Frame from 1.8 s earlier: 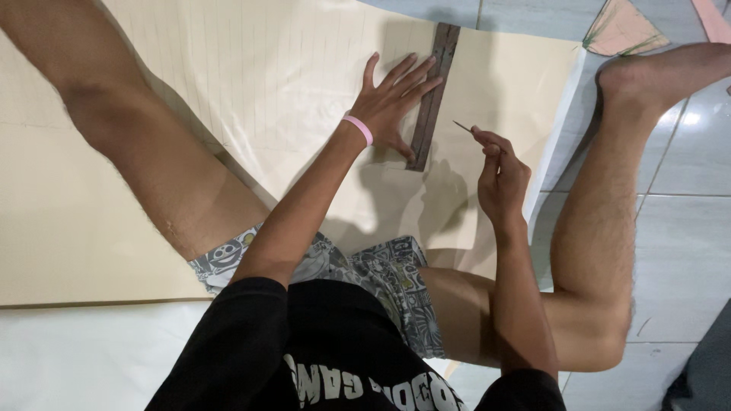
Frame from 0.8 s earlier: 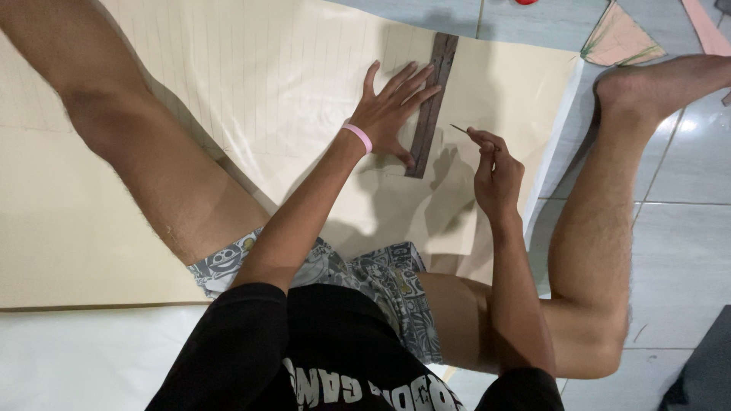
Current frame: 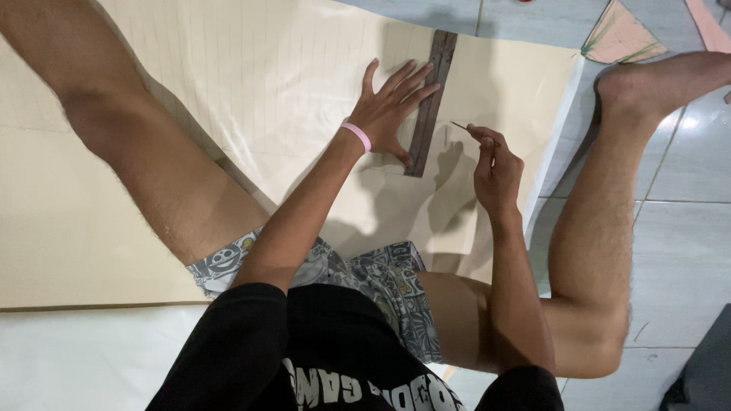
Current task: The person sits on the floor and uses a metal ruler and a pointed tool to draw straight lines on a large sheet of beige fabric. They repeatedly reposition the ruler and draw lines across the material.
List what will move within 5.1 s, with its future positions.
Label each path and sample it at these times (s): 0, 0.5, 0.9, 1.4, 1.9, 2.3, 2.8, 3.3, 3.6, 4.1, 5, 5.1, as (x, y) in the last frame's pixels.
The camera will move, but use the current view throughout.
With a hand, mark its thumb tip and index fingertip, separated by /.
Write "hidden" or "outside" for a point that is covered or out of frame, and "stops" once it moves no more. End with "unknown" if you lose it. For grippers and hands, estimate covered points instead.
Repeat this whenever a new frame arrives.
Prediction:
metal ruler: (431, 104) (430, 103) (430, 105) (431, 103) (429, 101) (438, 105) (449, 107) stops
thin pointed marking tool: (467, 129) (481, 70) (439, 139) (435, 182) (444, 103) (457, 136) (474, 138) (477, 139) (478, 138) (477, 139) (480, 136) (482, 132)
left hand: (406, 173)/(437, 84) (406, 169)/(435, 83) (409, 167)/(435, 86) (407, 166)/(435, 84) (407, 163)/(429, 69) (414, 169)/(448, 89) (424, 173)/(457, 92) stops
right hand: (487, 134)/(477, 129) (496, 81)/(488, 71) (444, 151)/(436, 132) (445, 188)/(434, 183) (451, 122)/(438, 102) (474, 154)/(464, 142) (496, 150)/(485, 140) (495, 151)/(487, 142) (495, 150)/(487, 141) (496, 147)/(487, 140) (499, 144)/(490, 138) (502, 141)/(493, 134)

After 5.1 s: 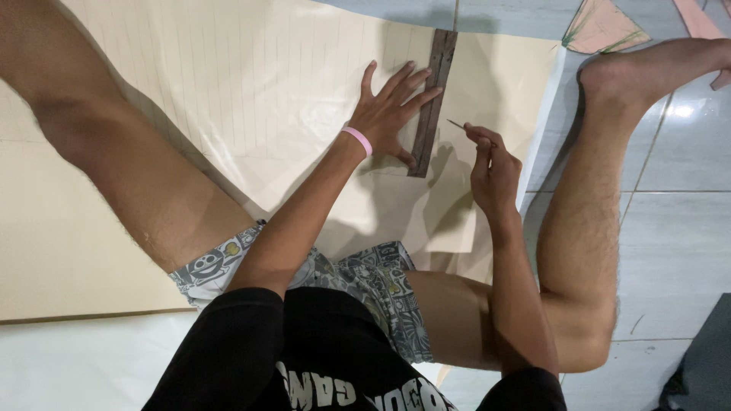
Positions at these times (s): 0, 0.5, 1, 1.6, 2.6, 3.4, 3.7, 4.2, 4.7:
metal ruler: (433, 103) (432, 103) (433, 104) (434, 101) (408, 79) (458, 109) (450, 107) stops
thin pointed marking tool: (464, 128) (469, 43) (428, 185) (465, 106) (522, 157) (514, 154) (511, 164) stops
left hand: (409, 173)/(439, 88) (410, 166)/(437, 88) (414, 169)/(438, 91) (413, 163)/(434, 78) (410, 73)/(404, 49) (431, 149)/(439, 92) (428, 159)/(442, 92) (426, 163)/(443, 95) (426, 165)/(445, 96)
right hand: (484, 136)/(475, 129) (485, 54)/(477, 42) (440, 204)/(431, 190) (477, 115)/(465, 103) (538, 146)/(526, 146) (443, 182)/(467, 127) (434, 182)/(457, 129) stops

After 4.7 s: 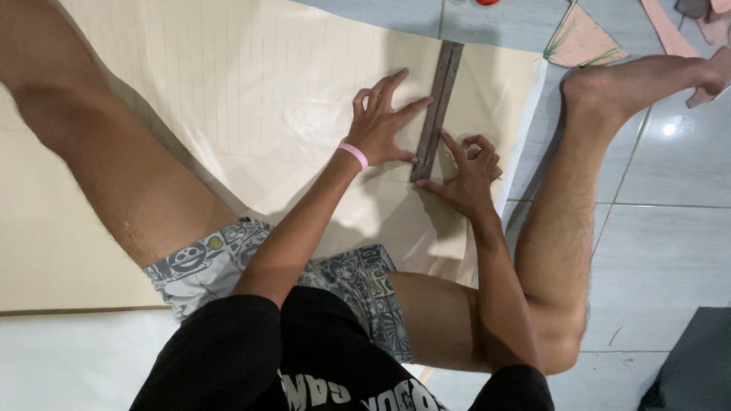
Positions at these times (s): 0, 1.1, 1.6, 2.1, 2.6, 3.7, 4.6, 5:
metal ruler: (437, 112) (436, 113) (436, 112) (437, 113) (435, 113) (435, 111) (454, 115) (454, 116)
thin pointed marking tool: (495, 172) (495, 171) (496, 171) (497, 91) (463, 87) (458, 73) (491, 141) (492, 142)
left hand: (412, 169)/(431, 102) (411, 179)/(428, 101) (412, 176)/(429, 99) (413, 172)/(445, 88) (411, 173)/(442, 89) (411, 172)/(432, 86) (428, 182)/(463, 101) (428, 183)/(463, 102)
right hand: (416, 189)/(441, 137) (415, 189)/(441, 137) (417, 188)/(442, 137) (515, 80)/(502, 77) (464, 104)/(459, 86) (466, 93)/(461, 78) (515, 160)/(501, 147) (513, 160)/(501, 148)

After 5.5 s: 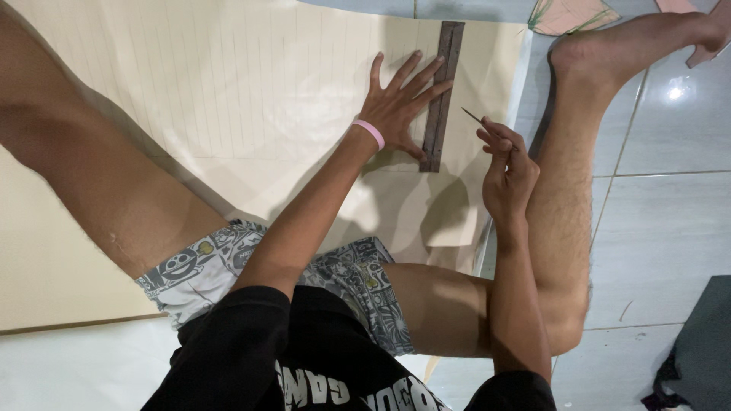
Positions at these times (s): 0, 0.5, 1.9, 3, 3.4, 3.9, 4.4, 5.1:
metal ruler: (442, 97) (443, 96) (441, 98) (442, 97) (458, 97) stops
thin pointed marking tool: (481, 121) (480, 119) (431, 177) (482, 125) (498, 116) (499, 115) (496, 116) (495, 111)
left hand: (420, 170)/(451, 82) (420, 168)/(451, 83) (420, 168)/(449, 82) (426, 167)/(451, 76) (435, 168)/(465, 79) stops
right hand: (503, 135)/(489, 126) (502, 132)/(488, 121) (448, 190)/(437, 175) (496, 144)/(486, 131) (522, 132)/(507, 121) (524, 130)/(509, 119) (522, 128)/(505, 119) (521, 123)/(506, 113)

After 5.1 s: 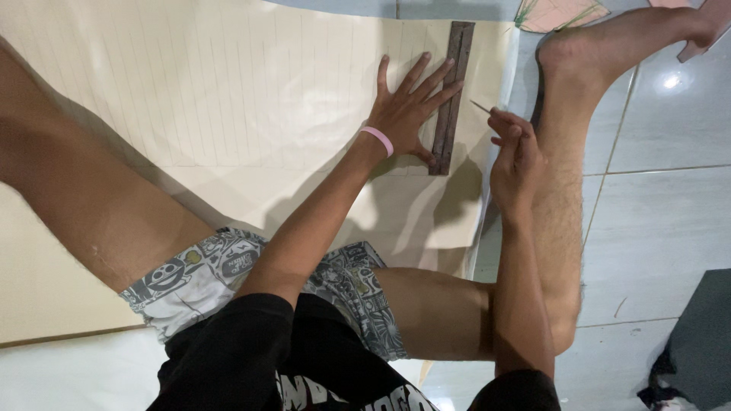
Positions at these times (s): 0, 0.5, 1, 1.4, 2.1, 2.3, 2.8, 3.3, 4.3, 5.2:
thin pointed marking tool: (489, 112) (492, 46) (455, 161) (442, 181) (461, 99) (457, 164) (533, 120) (529, 122) (521, 117) (499, 39)
left hand: (431, 171)/(460, 81) (429, 170)/(456, 82) (425, 174)/(453, 84) (426, 170)/(454, 81) (423, 165)/(442, 65) (424, 166)/(440, 66) (439, 169)/(466, 76) stops
right hand: (516, 124)/(500, 114) (508, 58)/(498, 46) (458, 169)/(452, 148) (455, 189)/(442, 175) (469, 119)/(457, 101) (469, 176)/(457, 156) (561, 137)/(539, 119) (553, 133)/(529, 119) (543, 129)/(522, 115) (513, 48)/(503, 37)

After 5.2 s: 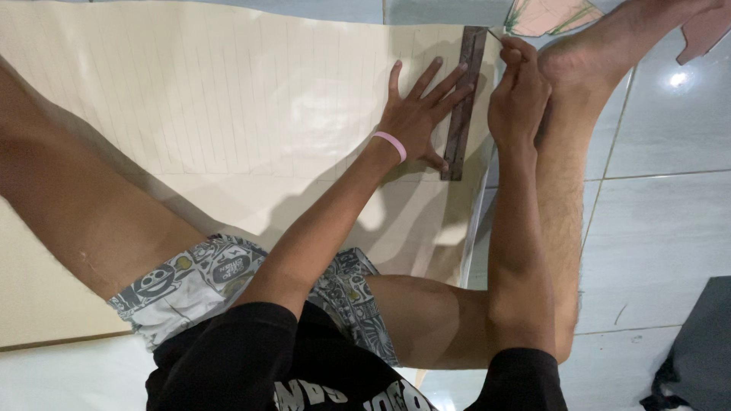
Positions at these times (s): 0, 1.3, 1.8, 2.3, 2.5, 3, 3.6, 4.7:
metal ruler: (464, 104) (463, 100) (460, 98) (174, 104) (186, 19) hidden hidden hidden
thin pointed marking tool: (503, 42) (493, 76) (490, 161) hidden hidden hidden hidden hidden
left hand: (443, 175)/(470, 84) (440, 173)/(458, 72) (441, 164)/(466, 104) (163, 97)/(140, 86) (174, 16)/outside (305, 195)/(304, 171) (342, 244)/(363, 206) (324, 236)/(300, 187)
right hand: (518, 52)/(507, 40) (510, 93)/(499, 77) (496, 187)/(480, 168) outside outside (471, 136)/(514, 82) (420, 193)/(413, 157) (345, 192)/(320, 166)

